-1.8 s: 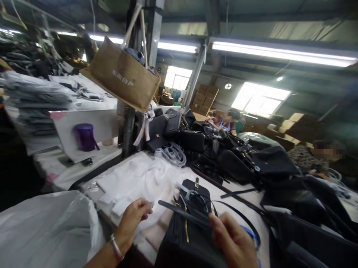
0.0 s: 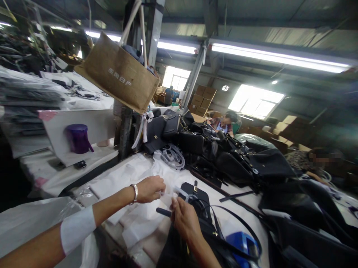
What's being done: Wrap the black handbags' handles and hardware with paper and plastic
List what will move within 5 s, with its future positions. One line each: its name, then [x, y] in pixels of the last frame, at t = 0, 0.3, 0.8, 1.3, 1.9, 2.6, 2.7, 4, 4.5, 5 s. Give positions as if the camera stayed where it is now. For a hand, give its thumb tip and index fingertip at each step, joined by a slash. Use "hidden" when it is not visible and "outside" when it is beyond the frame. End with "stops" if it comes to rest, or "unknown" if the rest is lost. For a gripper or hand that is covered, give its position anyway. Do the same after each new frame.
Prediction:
black handbag with straps and gold zipper: [193, 223] [194, 224] [194, 224] [191, 223] [197, 216] [198, 216] [197, 216] [205, 229] [208, 225] [203, 221]
small clear plastic sleeve: [168, 194] [166, 196] [167, 191] [157, 200] [159, 199] [159, 204] [160, 202] [163, 209] [168, 208] [148, 197]
left hand: [159, 195]/[162, 195] [162, 196]/[157, 196] [166, 197]/[164, 197] [158, 200]/[156, 203] [161, 199]/[158, 205] [161, 201]/[157, 208] [162, 200]/[157, 208] [169, 205]/[160, 213] [172, 206]/[162, 213] [176, 207]/[168, 216]
right hand: [174, 198]/[172, 211] [170, 200]/[171, 197] [168, 190]/[170, 202] [173, 210]/[173, 211] [175, 207]/[174, 209] [173, 213]/[171, 212] [172, 211]/[171, 211] [175, 215]/[175, 213] [171, 216]/[174, 201] [172, 217]/[172, 206]

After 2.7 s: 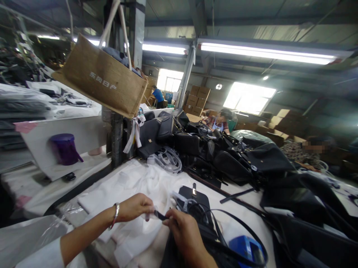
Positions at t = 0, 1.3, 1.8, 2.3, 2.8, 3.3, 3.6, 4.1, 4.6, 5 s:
black handbag with straps and gold zipper: [191, 229] [199, 244] [201, 239] [197, 235] [194, 235] [187, 232] [188, 234] [188, 236] [189, 228] [191, 227]
small clear plastic sleeve: [153, 213] [156, 221] [162, 219] [139, 209] [147, 216] [139, 212] [137, 211] [138, 210] [155, 190] [161, 183]
left hand: [155, 211]/[150, 220] [163, 215]/[155, 226] [167, 216]/[157, 224] [171, 216]/[163, 227] [145, 203]/[149, 202] [106, 213]/[110, 215] [106, 228]/[106, 227] [122, 220]/[120, 220] [115, 211]/[115, 214] [141, 212]/[139, 213]
right hand: [167, 222]/[166, 222] [170, 226]/[171, 224] [166, 228]/[170, 210] [167, 228]/[167, 216] [163, 230]/[162, 225] [171, 213]/[171, 219] [158, 218]/[161, 225] [141, 220]/[149, 204] [161, 199]/[163, 203] [167, 194]/[167, 199]

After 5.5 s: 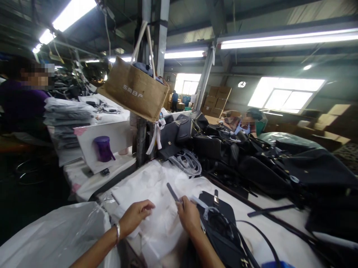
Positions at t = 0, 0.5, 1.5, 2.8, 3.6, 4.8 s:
black handbag with straps and gold zipper: [214, 237] [216, 231] [217, 244] stops
small clear plastic sleeve: [173, 193] [172, 200] stops
small clear plastic sleeve: hidden hidden [142, 209] hidden [159, 212] [141, 238]
left hand: [152, 212]/[156, 211] [134, 203]/[137, 202] [144, 199]/[140, 212] [139, 200]/[139, 192] [161, 207]/[154, 216] [139, 238]/[134, 244]
right hand: [180, 203]/[180, 205] [181, 211]/[182, 208] [144, 206]/[149, 208] [163, 203]/[161, 208] [159, 216]/[159, 216] [143, 247]/[145, 247]

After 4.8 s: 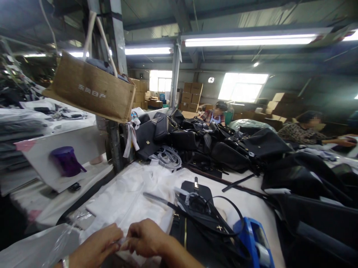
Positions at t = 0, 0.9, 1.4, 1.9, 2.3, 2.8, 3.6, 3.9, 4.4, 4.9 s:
black handbag with straps and gold zipper: [197, 227] [197, 227] [197, 227] [197, 227] [198, 227] [196, 226] [195, 221] [196, 223] [199, 229] [202, 233]
small clear plastic sleeve: [123, 241] hidden hidden [161, 205] [151, 219] [152, 215] [154, 209] [156, 216] [160, 225] [159, 229]

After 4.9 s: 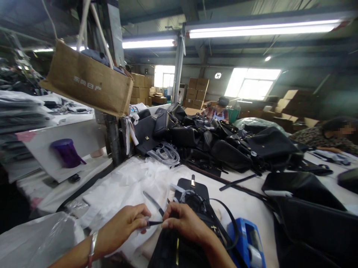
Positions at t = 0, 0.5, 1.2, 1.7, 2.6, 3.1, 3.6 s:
small clear plastic sleeve: [152, 201] [152, 201] [150, 208] [148, 207] [145, 204] [149, 213] hidden
small clear plastic sleeve: [147, 223] [152, 230] [161, 219] [165, 216] [159, 222] [162, 217] [165, 220]
left hand: [149, 222]/[151, 222] [158, 216]/[154, 226] [158, 208]/[156, 216] [160, 211]/[161, 209] [160, 237]/[170, 221] [165, 226]/[169, 203] [176, 218]/[165, 230]
right hand: [165, 225]/[165, 221] [166, 228]/[165, 222] [173, 224]/[172, 220] [175, 216]/[174, 214] [172, 224]/[167, 222] [173, 216]/[172, 215] [172, 222]/[169, 213]

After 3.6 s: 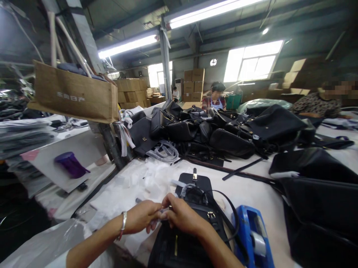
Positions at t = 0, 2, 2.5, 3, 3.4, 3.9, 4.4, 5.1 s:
black handbag with straps and gold zipper: [191, 227] hidden [171, 224] [178, 239] [172, 252] [179, 253] [180, 244] [180, 246]
small clear plastic sleeve: hidden hidden [127, 223] outside hidden hidden hidden hidden
small clear plastic sleeve: [159, 216] hidden [139, 225] outside hidden hidden hidden hidden
translucent white wrapping paper sheet: hidden [147, 211] [107, 259] outside outside outside outside outside
left hand: [169, 213]/[160, 226] [143, 202]/[146, 189] unknown

